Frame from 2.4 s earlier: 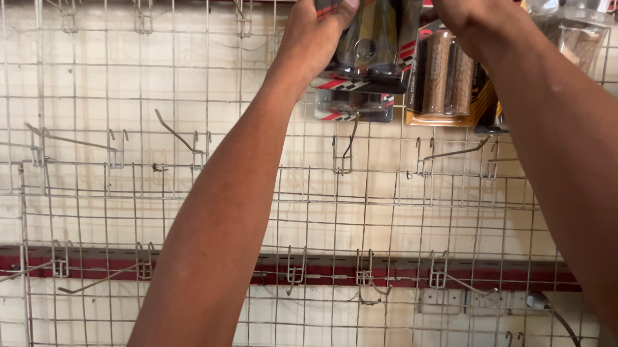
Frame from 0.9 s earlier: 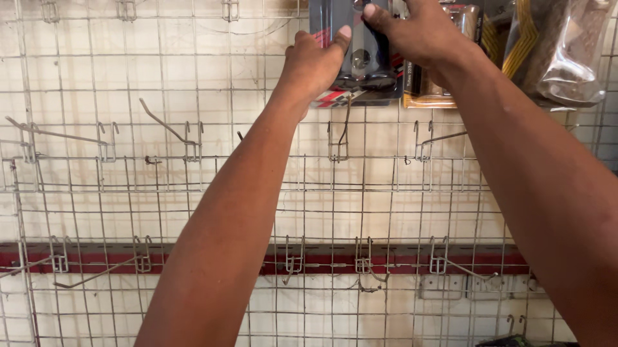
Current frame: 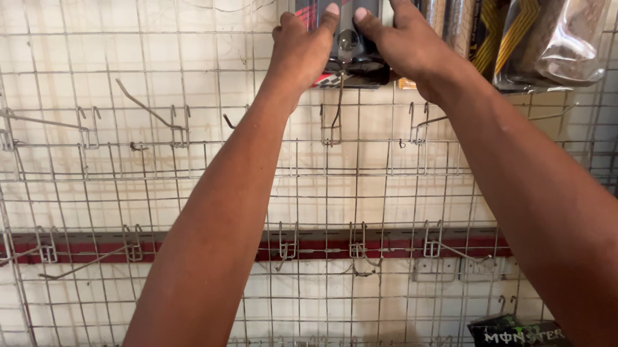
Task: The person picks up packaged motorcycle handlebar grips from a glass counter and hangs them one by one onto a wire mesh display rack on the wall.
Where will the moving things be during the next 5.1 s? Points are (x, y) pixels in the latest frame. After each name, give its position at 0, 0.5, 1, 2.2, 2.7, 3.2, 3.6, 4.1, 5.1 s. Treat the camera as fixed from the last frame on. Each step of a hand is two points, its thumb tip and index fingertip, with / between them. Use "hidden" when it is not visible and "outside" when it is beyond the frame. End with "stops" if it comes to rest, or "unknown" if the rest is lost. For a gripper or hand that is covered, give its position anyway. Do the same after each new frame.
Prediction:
black grips in grey blister pack: (348, 31) (347, 52) hidden hidden hidden hidden hidden hidden hidden
left hand: (332, 6)/(295, 23) (326, 41)/(289, 36) (323, 140)/(306, 112) unknown
right hand: (360, 14)/(365, 5) (371, 38)/(370, 47) unknown

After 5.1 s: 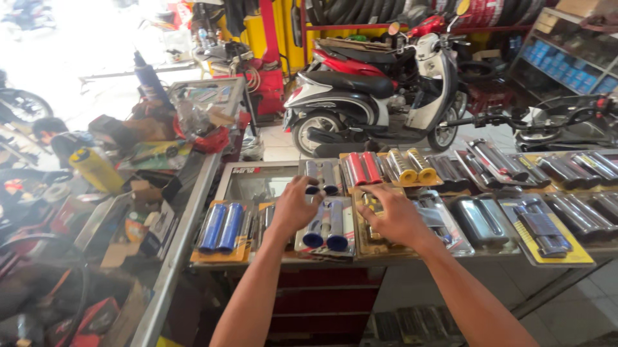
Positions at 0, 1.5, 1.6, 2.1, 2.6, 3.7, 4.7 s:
blue-black grips in TDX pack: (322, 176) (314, 169) (314, 168) (305, 147) (337, 133) outside outside
left hand: (321, 195)/(314, 183) (312, 180)/(299, 183) (312, 179)/(300, 183) (302, 159)/(300, 156) (329, 163)/(319, 140) outside outside
right hand: (359, 207)/(363, 187) (323, 185)/(326, 181) (323, 186)/(326, 181) (324, 178)/(328, 162) (346, 162)/(368, 137) outside outside

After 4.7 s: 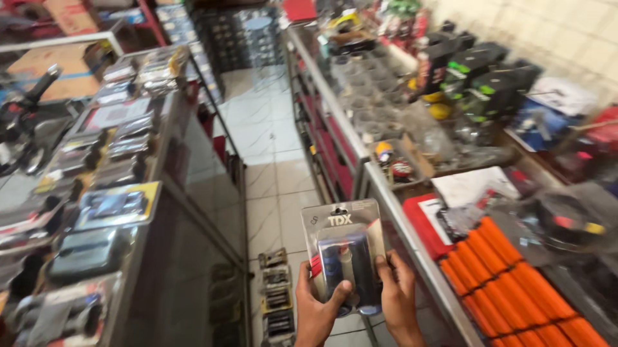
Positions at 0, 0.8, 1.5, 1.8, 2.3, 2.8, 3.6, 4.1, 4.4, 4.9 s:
blue-black grips in TDX pack: (346, 262) (518, 267) outside hidden hidden hidden hidden hidden hidden hidden
left hand: (348, 280)/(329, 260) (515, 297)/(488, 240) outside unknown
right hand: (380, 257)/(374, 256) (534, 306)/(569, 283) outside unknown

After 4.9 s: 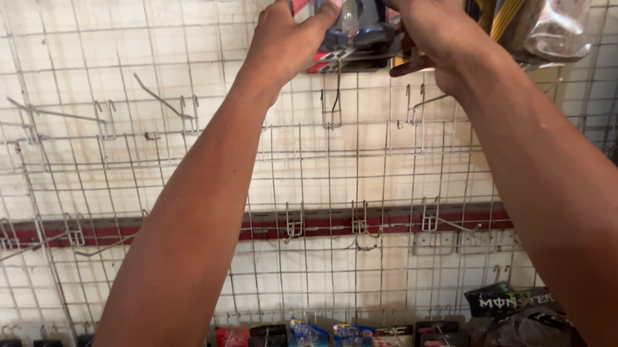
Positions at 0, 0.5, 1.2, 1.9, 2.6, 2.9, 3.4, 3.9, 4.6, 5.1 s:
left hand: outside/(312, 1) (330, 65)/(307, 53) outside unknown
right hand: outside/(383, 20) (402, 71)/(414, 78) outside outside unknown

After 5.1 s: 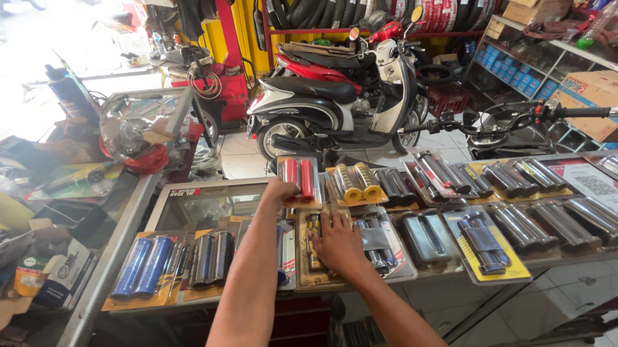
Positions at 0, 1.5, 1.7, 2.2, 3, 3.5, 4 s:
red grips in blister pack: (298, 179) outside outside outside outside hidden hidden
left hand: (298, 189)/(295, 187) (384, 320)/(388, 297) (387, 345)/(395, 332) outside outside unknown
right hand: (312, 233)/(325, 213) outside outside outside unknown

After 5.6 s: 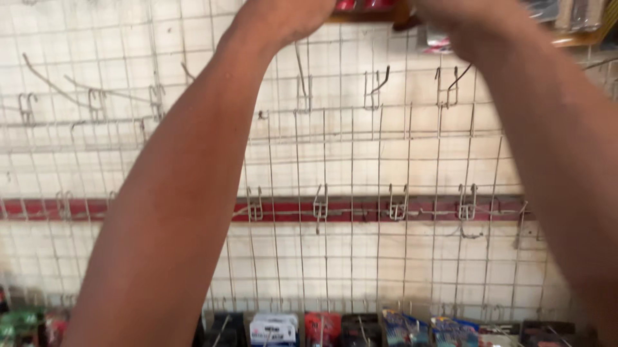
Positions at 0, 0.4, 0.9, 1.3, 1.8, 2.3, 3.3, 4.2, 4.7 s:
red grips in blister pack: (365, 6) outside outside outside outside outside outside outside outside
left hand: outside outside outside outside outside outside outside (376, 4)/outside (364, 26)/(331, 20)

